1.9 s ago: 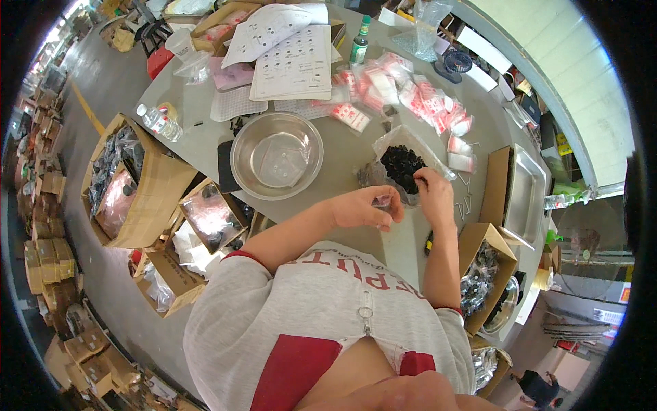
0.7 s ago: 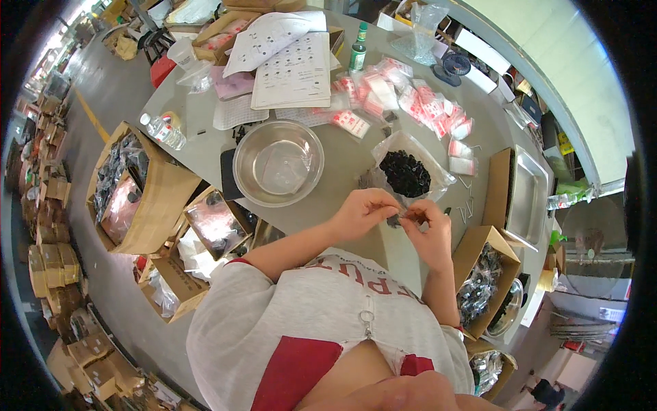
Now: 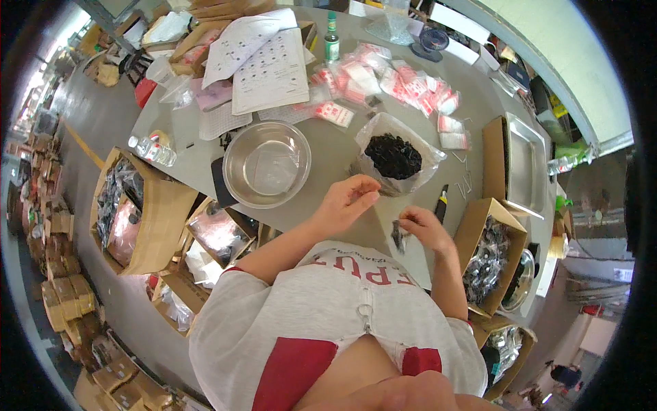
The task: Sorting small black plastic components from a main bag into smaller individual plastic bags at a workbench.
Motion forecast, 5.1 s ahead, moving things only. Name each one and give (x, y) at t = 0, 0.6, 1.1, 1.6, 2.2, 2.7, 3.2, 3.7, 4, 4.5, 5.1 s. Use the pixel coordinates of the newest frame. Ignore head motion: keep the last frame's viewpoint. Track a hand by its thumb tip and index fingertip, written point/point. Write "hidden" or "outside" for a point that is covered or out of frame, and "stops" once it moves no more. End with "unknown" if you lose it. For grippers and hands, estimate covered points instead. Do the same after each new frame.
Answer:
small clear zip bag: (398, 235) (383, 228) (389, 227) (393, 233) (490, 230) hidden hidden hidden hidden hidden hidden
small clear zip bag: hidden hidden hidden hidden hidden (275, 167) (364, 198) (375, 207) (364, 206) stops
left hand: (374, 194)/(377, 190) (380, 217)/(381, 209) (384, 222)/(385, 218) (387, 228)/(388, 223) (275, 165)/(267, 160) (272, 162)/(269, 162) (344, 193)/(347, 195) (367, 223)/(372, 221) (359, 213)/(364, 216) (358, 215)/(359, 216) (364, 214)/(363, 218)
right hand: (406, 222)/(405, 221) (392, 230)/(393, 227) (395, 227)/(396, 225) (398, 236)/(401, 232) (485, 238)/(488, 238) (420, 227)/(423, 220) (378, 209)/(376, 207) (373, 228)/(384, 227) (366, 224)/(375, 216) (373, 222)/(378, 215) (374, 223)/(377, 218)

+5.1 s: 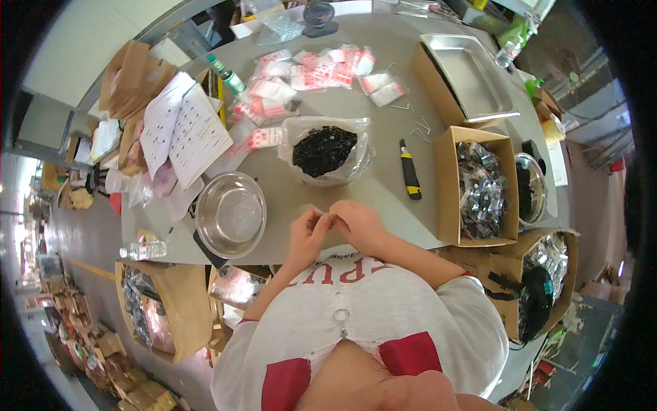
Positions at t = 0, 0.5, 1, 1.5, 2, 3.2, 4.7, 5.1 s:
small clear zip bag: (324, 214) (323, 213) (321, 220) (332, 206) (328, 202) (328, 202) (327, 197) (323, 193)
left hand: (325, 217)/(328, 220) (322, 214)/(324, 224) (303, 197)/(313, 211) (346, 219)/(332, 206) (344, 210)/(331, 197) (347, 209)/(343, 192) (345, 206)/(338, 195) (341, 201)/(340, 175)
right hand: (336, 221)/(334, 216) (342, 220)/(331, 214) (350, 234)/(333, 232) (351, 148)/(335, 137) (351, 145)/(347, 141) (326, 199)/(320, 198) (339, 172)/(328, 152) (331, 188)/(315, 177)

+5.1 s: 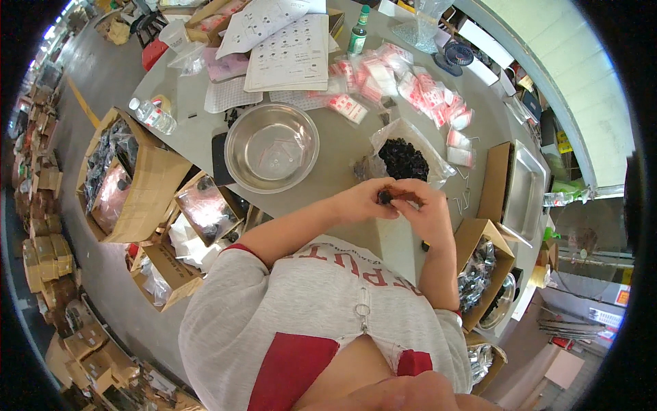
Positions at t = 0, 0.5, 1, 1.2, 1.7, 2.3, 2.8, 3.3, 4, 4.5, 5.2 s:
small clear zip bag: (385, 197) (375, 198) (368, 199) (372, 196) (376, 200) (380, 216) (391, 209) (391, 212) (392, 222) (394, 226) (473, 259)
left hand: (396, 216)/(408, 195) (383, 214)/(383, 200) (380, 219)/(380, 204) (384, 215)/(382, 205) (388, 218)/(384, 206) (387, 235)/(401, 216) (392, 223)/(402, 201) (389, 204)/(395, 201) (389, 215)/(391, 215) (393, 218)/(394, 219) (292, 160)/(293, 147)
right hand: (399, 200)/(396, 183) (401, 189)/(401, 174) (413, 177)/(415, 169) (415, 172)/(416, 164) (410, 166)/(410, 157) (398, 224)/(394, 209) (403, 220)/(405, 212) (398, 220)/(402, 209) (396, 224)/(400, 218) (401, 229)/(404, 225) (467, 252)/(472, 252)

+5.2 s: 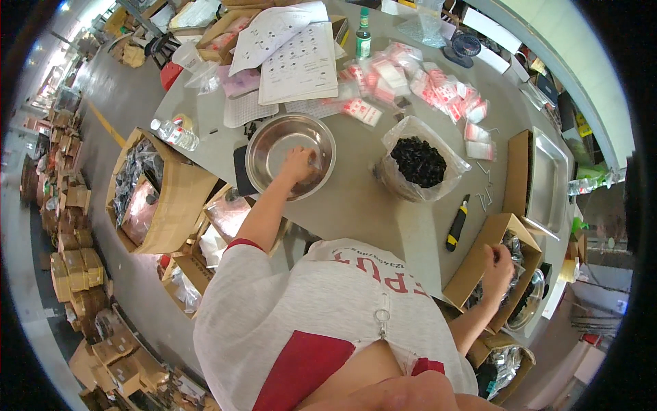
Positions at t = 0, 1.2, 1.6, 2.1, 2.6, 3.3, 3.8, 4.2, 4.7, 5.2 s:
small clear zip bag: hidden (398, 207) (396, 211) (394, 205) (392, 203) (403, 217) (398, 214) (397, 210) (398, 218) (391, 229)
left hand: (312, 167)/(312, 155) (395, 215)/(401, 206) (391, 212)/(397, 212) (390, 209)/(396, 210) (391, 206)/(397, 208) (399, 218)/(400, 218) (393, 214)/(400, 216) (395, 212)/(398, 217) (396, 219)/(393, 220) (394, 198)/(394, 207)
right hand: (490, 248)/(495, 248) (400, 215)/(403, 213) (393, 222)/(399, 218) (395, 220)/(399, 212) (397, 219)/(399, 211) (403, 219)/(410, 217) (400, 220)/(408, 216) (400, 219)/(406, 213) (402, 224)/(403, 220) (395, 245)/(394, 236)

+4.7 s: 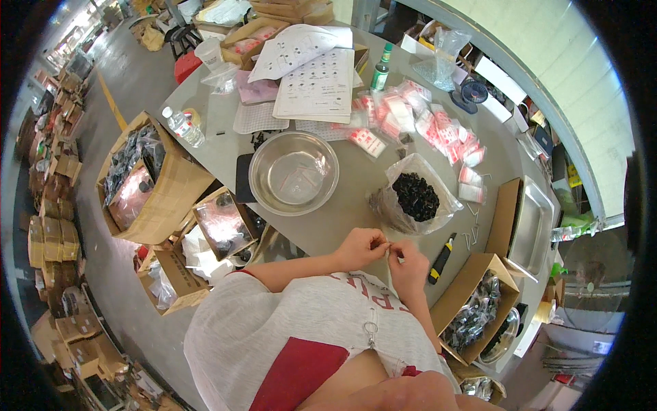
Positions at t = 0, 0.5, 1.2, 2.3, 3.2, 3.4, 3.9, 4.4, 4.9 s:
small clear zip bag: (389, 247) (382, 256) hidden (371, 231) (394, 227) (387, 226) (395, 226) (384, 225) (392, 231)
left hand: (387, 247)/(383, 248) (389, 227)/(387, 236) (382, 259)/(383, 236) (382, 248)/(380, 228) (401, 241)/(402, 225) (397, 241)/(397, 225) (407, 239)/(407, 221) (396, 239)/(394, 222) (403, 245)/(405, 228)
right hand: (393, 252)/(394, 248) (383, 271)/(384, 262) (384, 260)/(373, 251) (425, 197)/(425, 190) (421, 195)/(418, 181) (424, 196)/(423, 189) (406, 223)/(405, 216) (423, 188)/(425, 185) (402, 233)/(399, 222)

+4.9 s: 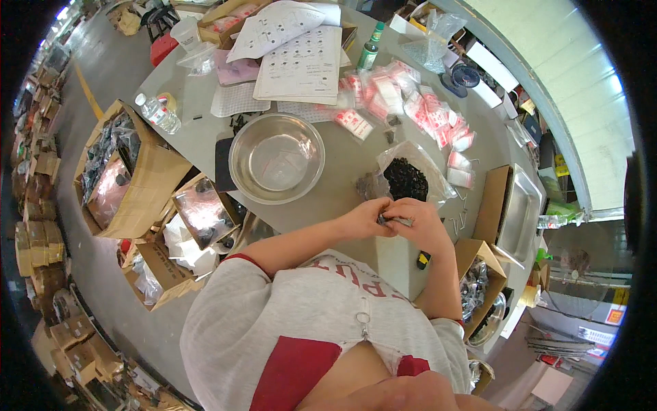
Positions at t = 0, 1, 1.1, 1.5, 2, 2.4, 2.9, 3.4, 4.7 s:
small clear zip bag: (383, 219) (383, 216) (384, 218) (380, 223) (368, 213) (370, 224) (370, 238) (388, 232) hidden
left hand: (395, 234)/(396, 216) (392, 232)/(393, 215) (392, 234)/(395, 216) (388, 239)/(392, 222) (379, 231)/(381, 209) (381, 241)/(385, 223) (373, 264)/(387, 245) (383, 218)/(385, 216) (289, 165)/(291, 157)
right hand: (394, 222)/(391, 211) (404, 214)/(405, 204) (399, 220)/(399, 210) (396, 181)/(397, 171) (407, 183)/(409, 176) (382, 229)/(382, 219) (385, 241)/(383, 238) (399, 231)/(401, 227) (455, 271)/(460, 270)

